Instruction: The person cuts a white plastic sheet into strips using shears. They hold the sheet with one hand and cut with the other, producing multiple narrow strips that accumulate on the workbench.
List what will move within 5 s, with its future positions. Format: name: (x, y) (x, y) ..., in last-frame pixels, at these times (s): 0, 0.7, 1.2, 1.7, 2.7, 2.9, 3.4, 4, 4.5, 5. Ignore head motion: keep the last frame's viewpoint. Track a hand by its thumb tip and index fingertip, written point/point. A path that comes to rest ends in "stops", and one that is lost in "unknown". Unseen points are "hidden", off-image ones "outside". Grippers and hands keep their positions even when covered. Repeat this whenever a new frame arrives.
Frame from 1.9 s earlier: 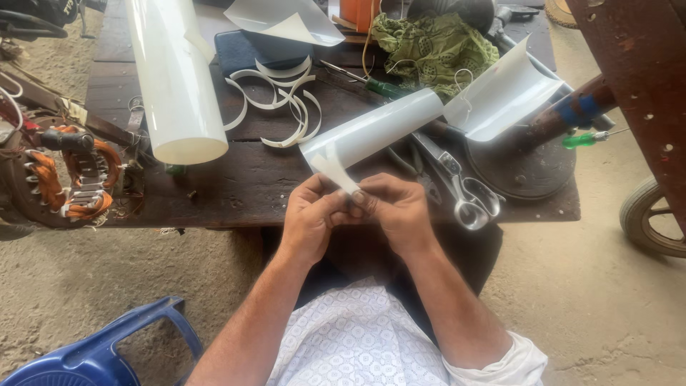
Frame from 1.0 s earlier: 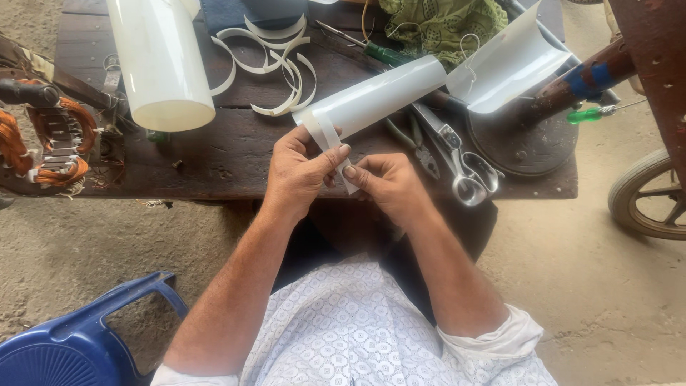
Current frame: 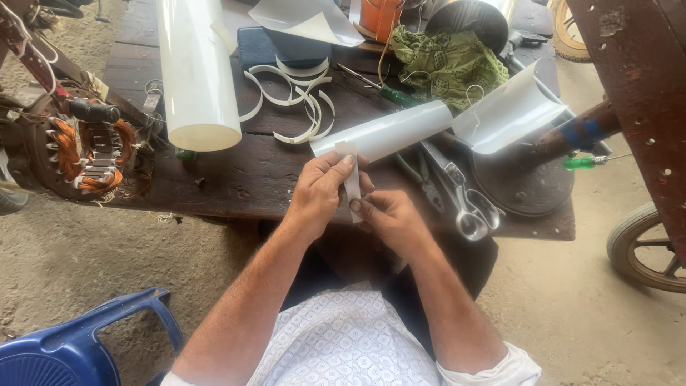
curled white plastic sheet: (384, 134) (384, 134) (384, 134) (384, 134) (379, 177) (368, 204) (348, 208) (348, 210) (346, 207) (341, 215)
curved white plastic strip: (352, 182) (351, 186) (350, 188) (385, 160) (348, 187) (333, 191) (311, 221) (309, 225) (313, 226) (311, 237)
left hand: (348, 157)/(364, 164) (357, 163)/(363, 168) (350, 157)/(355, 168) (302, 122)/(279, 96) (322, 207)/(307, 162) (306, 210)/(288, 168) (323, 240)/(330, 237) (323, 220)/(336, 229) (311, 221)/(325, 225) (312, 235)/(323, 235)
right hand: (353, 203)/(355, 218) (354, 205)/(354, 220) (352, 211)/(354, 218) (376, 182)/(374, 193) (371, 188)/(372, 182) (362, 191)/(362, 187) (340, 219)/(335, 215) (346, 234)/(339, 225) (352, 230)/(341, 239) (339, 232)/(339, 238)

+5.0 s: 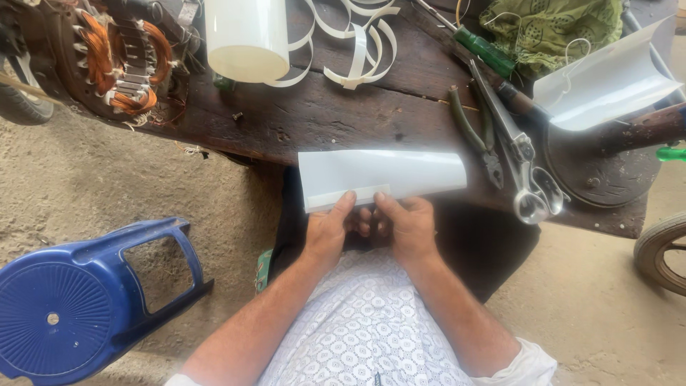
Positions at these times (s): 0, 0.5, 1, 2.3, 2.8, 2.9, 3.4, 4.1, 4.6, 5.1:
large metal shears: (522, 149) (522, 149) (522, 149) (522, 149) (517, 161) (508, 179) (500, 140) (445, 252) (406, 227) (402, 222)
curled white plastic sheet: (381, 177) (380, 175) (377, 177) (368, 163) (374, 163) stops
curved white plastic strip: (348, 196) (347, 195) (344, 197) (342, 184) (349, 184) stops
left hand: (350, 195)/(361, 196) (352, 192)/(362, 196) (350, 197)/(361, 199) (357, 180)/(359, 185) (365, 180)/(367, 185) (360, 175)/(363, 181) (362, 173)/(366, 180) (364, 176)/(367, 183) stops
right hand: (380, 195)/(377, 202) (381, 197)/(380, 195) (382, 195)/(380, 195) (395, 216)/(400, 206) (518, 216)/(529, 203) (504, 235)/(518, 220) (484, 176)/(517, 169) (466, 293)/(441, 304) (410, 265)/(408, 287) (406, 258)/(401, 283)

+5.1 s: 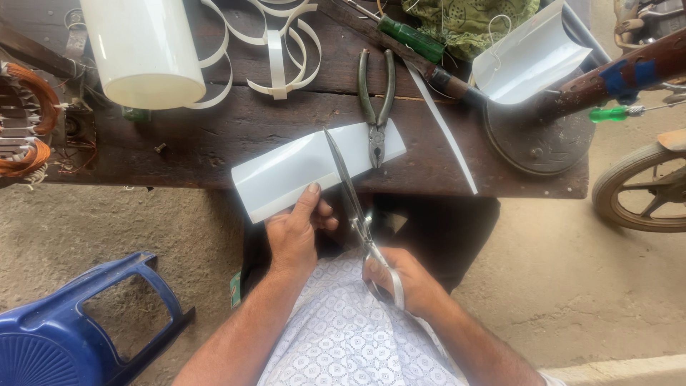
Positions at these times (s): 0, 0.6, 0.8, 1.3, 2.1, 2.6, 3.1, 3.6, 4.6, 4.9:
large metal shears: (361, 226) (354, 215) (379, 213) (407, 187) (390, 199) (474, 132) (444, 104) (444, 87) (378, 217) (370, 199)
curled white plastic sheet: (316, 167) (315, 168) (282, 175) (370, 85) (338, 37) (352, 166) (356, 177) (352, 133) (352, 86) (349, 99)
curved white plastic strip: (294, 196) (292, 197) (280, 194) (339, 91) (331, 81) (326, 75) stops
left hand: (315, 187)/(319, 190) (313, 189)/(316, 193) (309, 194)/(313, 198) (349, 130)/(342, 91) (339, 88)/(313, 42) (325, 126)/(348, 106) (352, 120)/(350, 80) (322, 126)/(292, 65) (343, 121)/(333, 75) (346, 133)/(331, 87)
right hand: (370, 263)/(372, 286) (366, 249)/(368, 274) (381, 257)/(380, 269) (406, 235)/(393, 242) (389, 246)/(379, 254) (410, 201)/(418, 179) (395, 170)/(387, 155) (385, 157)/(396, 140) (387, 276)/(386, 268) (372, 257)/(373, 251)

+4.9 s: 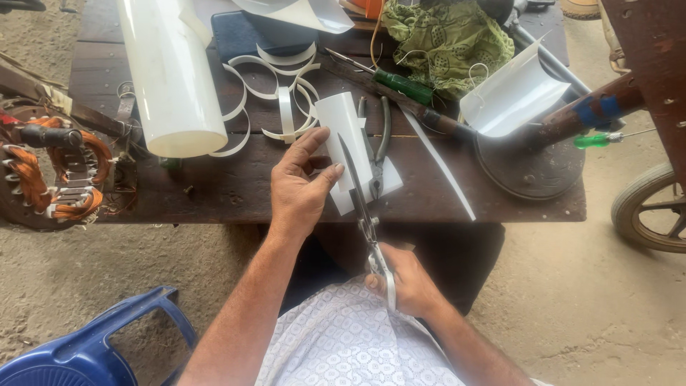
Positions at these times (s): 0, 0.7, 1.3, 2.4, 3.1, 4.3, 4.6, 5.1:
large metal shears: (368, 227) (361, 233) (359, 230) (382, 229) (400, 254) (387, 243) (383, 244) (378, 225)
curled white plastic sheet: (344, 140) (336, 153) (343, 158) (367, 156) (370, 148) (370, 159) (370, 156) (373, 162)
straight white plastic strip: hidden hidden hidden (273, 158) (295, 152) stops
left hand: (342, 170)/(327, 132) (334, 174)/(318, 139) (337, 185)/(323, 147) (291, 177)/(280, 148) (357, 180)/(352, 158) (360, 180)/(354, 141) (355, 180)/(349, 142) (355, 189)/(349, 149)
right hand: (370, 280)/(376, 276) (361, 279)/(371, 282) (353, 274)/(362, 281) (390, 284)/(383, 287) (410, 298)/(414, 312) (389, 287)/(392, 295) (381, 285)/(386, 299) (373, 269)/(377, 278)

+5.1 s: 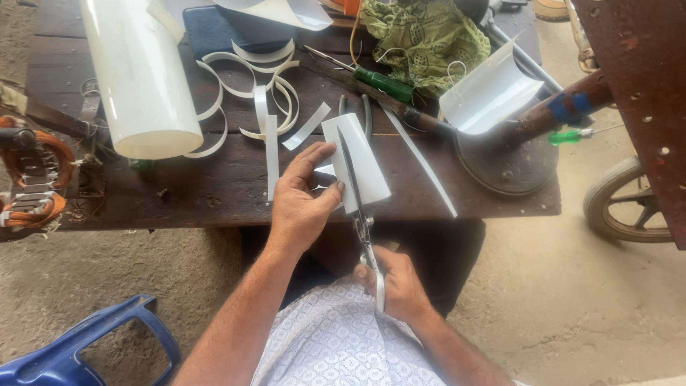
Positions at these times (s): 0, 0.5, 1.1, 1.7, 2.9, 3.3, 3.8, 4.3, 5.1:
large metal shears: (363, 225) (360, 218) (408, 278) (403, 278) (391, 261) (381, 255) (375, 258) (366, 242) (378, 221)
curled white plastic sheet: (357, 162) (354, 162) (352, 155) (357, 148) (355, 154) (358, 162) (353, 162) (351, 170) (338, 170)
left hand: (339, 189)/(333, 150) (337, 193)/(330, 151) (295, 168)/(290, 143) (346, 186)/(351, 149) (349, 178)/(342, 139) (350, 187)/(340, 145) (342, 190)/(333, 148) (339, 198)/(332, 155) (308, 178)/(310, 147)
right hand: (359, 270)/(363, 279) (352, 252)/(359, 264) (431, 327)/(426, 326) (422, 319)/(420, 330) (399, 308)/(404, 316) (387, 306)/(389, 306) (375, 302)/(381, 312) (363, 287)/(372, 298) (377, 264)/(379, 278)

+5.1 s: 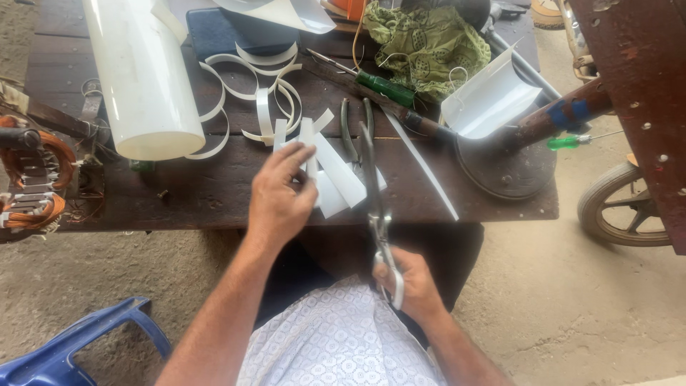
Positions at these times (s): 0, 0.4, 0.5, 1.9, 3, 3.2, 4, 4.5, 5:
large metal shears: (379, 223) (414, 287) (414, 289) (382, 262) (373, 256) (376, 250) (376, 234) (400, 206) (450, 188)
curled white plastic sheet: (340, 172) (342, 174) (346, 177) (350, 164) (349, 179) (359, 194) (364, 177) (373, 161) (373, 161)
left hand: (310, 180)/(312, 149) (328, 193)/(336, 157) (334, 200)/(347, 160) (347, 195)/(340, 156) (345, 207)/(342, 170) (349, 220)/(351, 182) (355, 207)/(354, 165) (324, 187)/(323, 151) (313, 187)/(283, 130)
right hand: (379, 267)/(379, 280) (434, 330)/(431, 335) (434, 332)/(431, 338) (384, 313)/(390, 311) (369, 301)/(378, 309) (369, 295)/(377, 299) (368, 272)/(375, 282) (393, 246)/(390, 262) (438, 222)/(452, 231)

